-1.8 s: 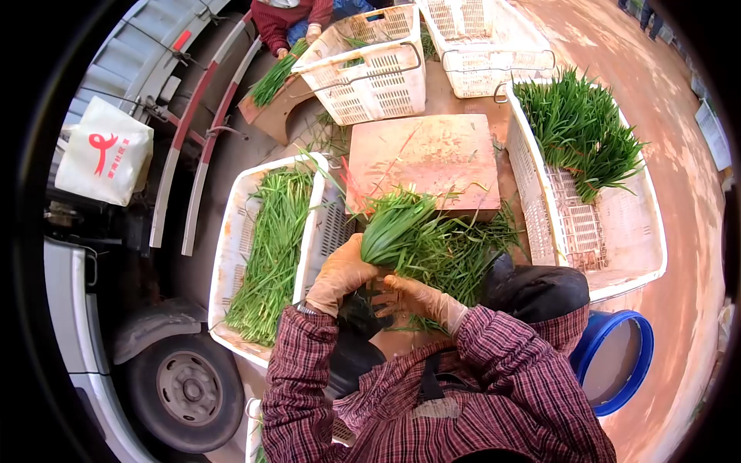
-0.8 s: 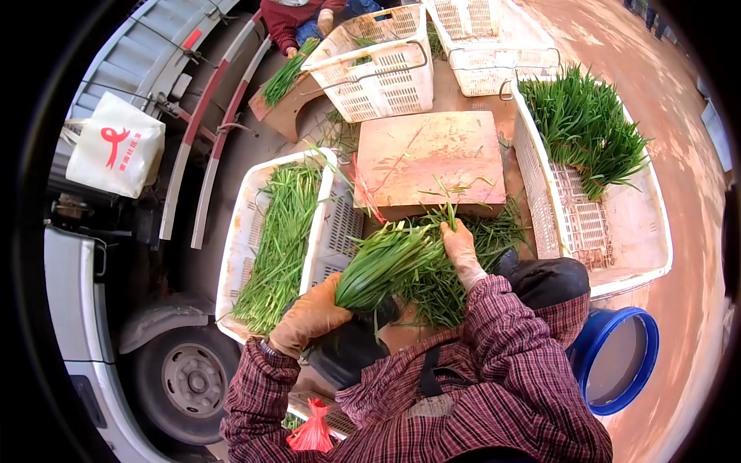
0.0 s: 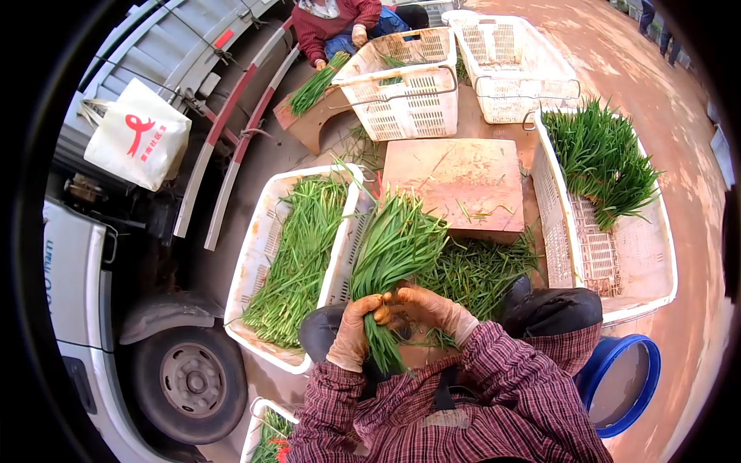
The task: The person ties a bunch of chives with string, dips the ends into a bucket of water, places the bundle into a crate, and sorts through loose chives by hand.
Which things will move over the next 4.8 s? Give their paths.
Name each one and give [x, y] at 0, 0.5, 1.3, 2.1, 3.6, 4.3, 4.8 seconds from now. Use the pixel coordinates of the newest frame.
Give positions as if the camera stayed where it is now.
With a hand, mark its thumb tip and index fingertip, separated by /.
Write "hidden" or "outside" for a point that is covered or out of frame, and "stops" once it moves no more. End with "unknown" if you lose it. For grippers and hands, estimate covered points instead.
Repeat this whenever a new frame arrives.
bunch of green chives: [391, 257] [410, 270] [395, 284] [407, 290] [413, 260] [396, 302] [373, 289]
left hand: [375, 298]/[389, 298] [397, 331]/[403, 321] [374, 338]/[380, 316] [374, 345]/[377, 319] [395, 318]/[397, 304] [348, 348]/[357, 295] [326, 333]/[348, 291]
right hand: [401, 289]/[378, 297] [460, 216]/[448, 214] [454, 231]/[448, 224] [483, 205]/[479, 212] [454, 234]/[425, 224] [488, 193]/[475, 200] [452, 247]/[456, 240]

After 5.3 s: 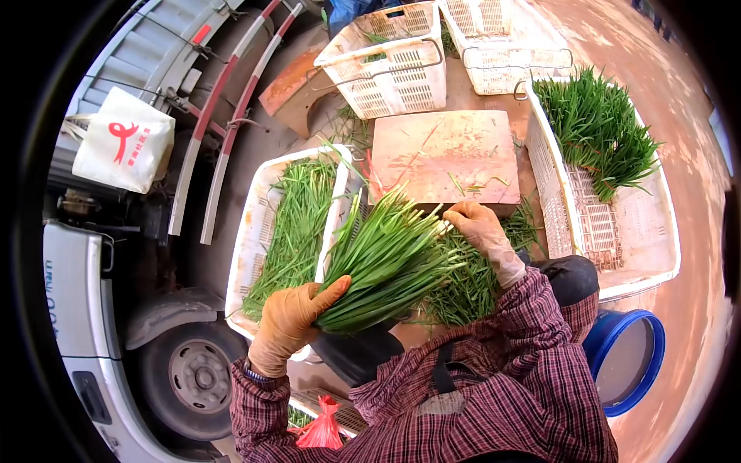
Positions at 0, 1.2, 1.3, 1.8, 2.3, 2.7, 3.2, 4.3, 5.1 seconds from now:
bunch of green chives: [380, 266] [408, 269] [408, 271] [395, 270] [402, 273] [389, 264] [352, 203] [469, 199] [414, 216]
left hand: [316, 314]/[350, 277] [339, 294]/[382, 274] [337, 295]/[379, 276] [330, 292]/[373, 272] [331, 292]/[378, 271] [326, 300]/[347, 256] [336, 243]/[334, 221] [456, 290]/[444, 233] [423, 222]/[411, 205]
right hand: [449, 214]/[451, 215] [437, 220]/[435, 219] [446, 215]/[452, 216] [429, 238]/[422, 224] [438, 238]/[436, 234] [450, 237]/[450, 233] [459, 251]/[471, 252] [475, 204]/[451, 202] [412, 249]/[422, 205]

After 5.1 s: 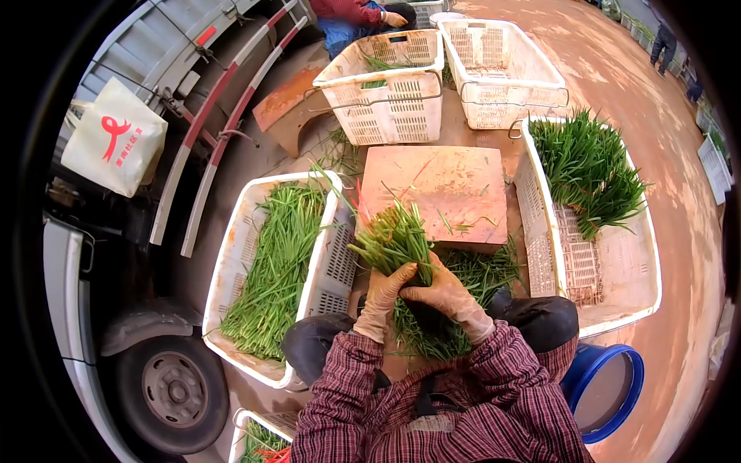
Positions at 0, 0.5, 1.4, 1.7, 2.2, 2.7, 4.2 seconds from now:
bunch of green chives: [405, 257] [398, 273] [403, 281] [406, 281] [400, 297] [393, 300] [391, 311]
left hand: [415, 265]/[403, 245] [372, 270]/[380, 261] [382, 267]/[388, 259] [381, 264]/[389, 258] [376, 274]/[399, 263] [360, 274]/[398, 248] [378, 308]/[407, 279]
right hand: [403, 292]/[413, 246] [415, 258]/[403, 253] [406, 261]/[398, 257] [413, 263]/[404, 261] [406, 276]/[394, 284] [401, 275]/[388, 289] [382, 213]/[390, 209]

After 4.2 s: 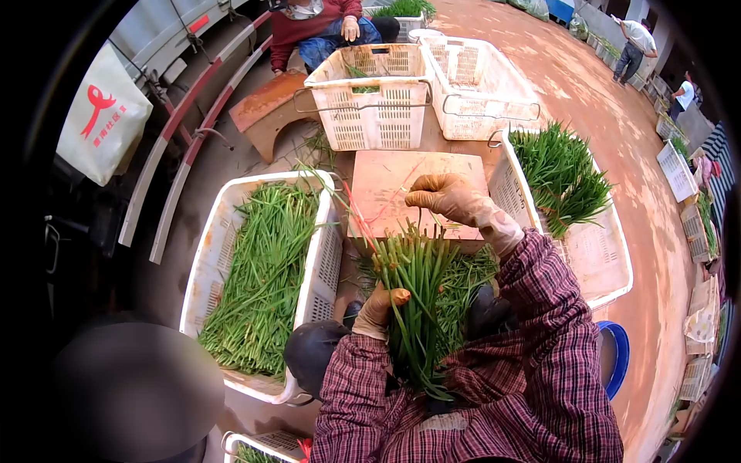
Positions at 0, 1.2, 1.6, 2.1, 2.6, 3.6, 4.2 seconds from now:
bunch of green chives: [415, 299] [414, 294] [424, 302] [428, 240] [433, 300] [418, 307] [408, 310]
left hand: [406, 295]/[424, 267] [407, 271]/[408, 260] [413, 267]/[409, 248] [461, 260]/[454, 241] [438, 262]/[434, 243] [386, 276]/[404, 253] [379, 282]/[398, 255]
right hand: [409, 200]/[412, 198] [510, 140]/[506, 141] [475, 198]/[465, 198] [415, 267]/[420, 256] [419, 242]/[422, 229] [389, 241]/[392, 196] [368, 246]/[366, 220]

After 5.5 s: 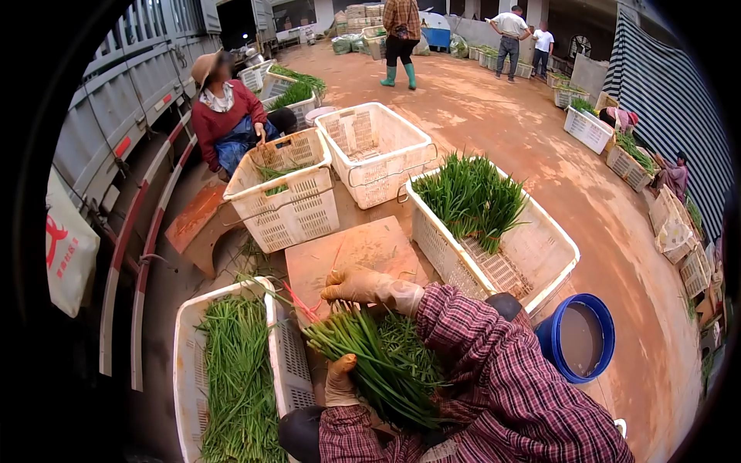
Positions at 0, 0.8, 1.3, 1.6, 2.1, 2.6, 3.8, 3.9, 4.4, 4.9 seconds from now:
bunch of green chives: [370, 365] [363, 363] [367, 365] [368, 366] [371, 366] [363, 362] [366, 346] [371, 351] [390, 344] [390, 348]
left hand: [349, 359]/[364, 343] [341, 358]/[362, 328] [345, 356]/[362, 328] [349, 359]/[363, 332] [354, 360]/[363, 331] [340, 351]/[353, 325] [349, 328]/[345, 321] [360, 329]/[357, 323] [374, 321]/[376, 321] [379, 337]/[380, 332]
right hand: [323, 294]/[325, 297] [412, 181]/[408, 194] [346, 297]/[341, 282] [324, 309]/[324, 309] [336, 236]/[337, 242] [433, 182]/[429, 185] [361, 351]/[360, 327] [367, 353]/[371, 333] [380, 333]/[385, 327] [383, 340]/[381, 333]

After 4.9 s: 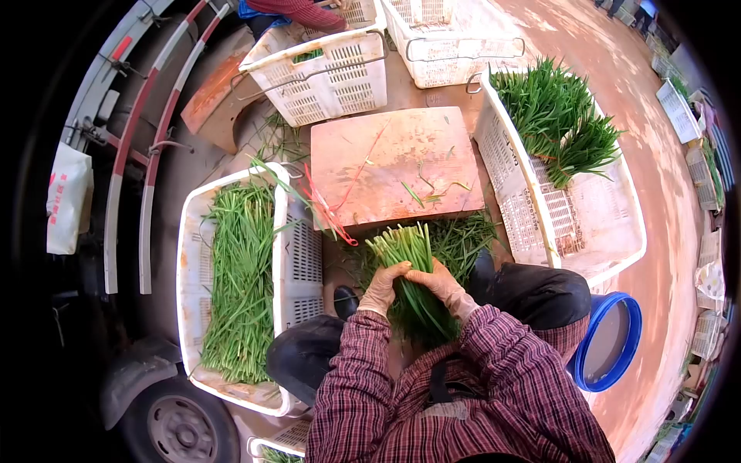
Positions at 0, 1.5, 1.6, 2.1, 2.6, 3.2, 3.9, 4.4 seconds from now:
bunch of green chives: [415, 281] [386, 273] [382, 276] [393, 288] [401, 287] [389, 277] [392, 250] [382, 243]
left hand: [405, 264]/[408, 255] [364, 235]/[373, 229] [356, 240]/[366, 233] [360, 238]/[369, 228] [362, 246]/[377, 237] [351, 248]/[373, 224] [374, 275]/[381, 225] [407, 301]/[413, 271]
right hand: [409, 273]/[409, 258] [389, 232]/[374, 244] [377, 240]/[369, 255] [370, 240]/[368, 258] [378, 240]/[375, 258] [383, 277]/[397, 233] [376, 275]/[401, 212] [393, 256]/[412, 203]

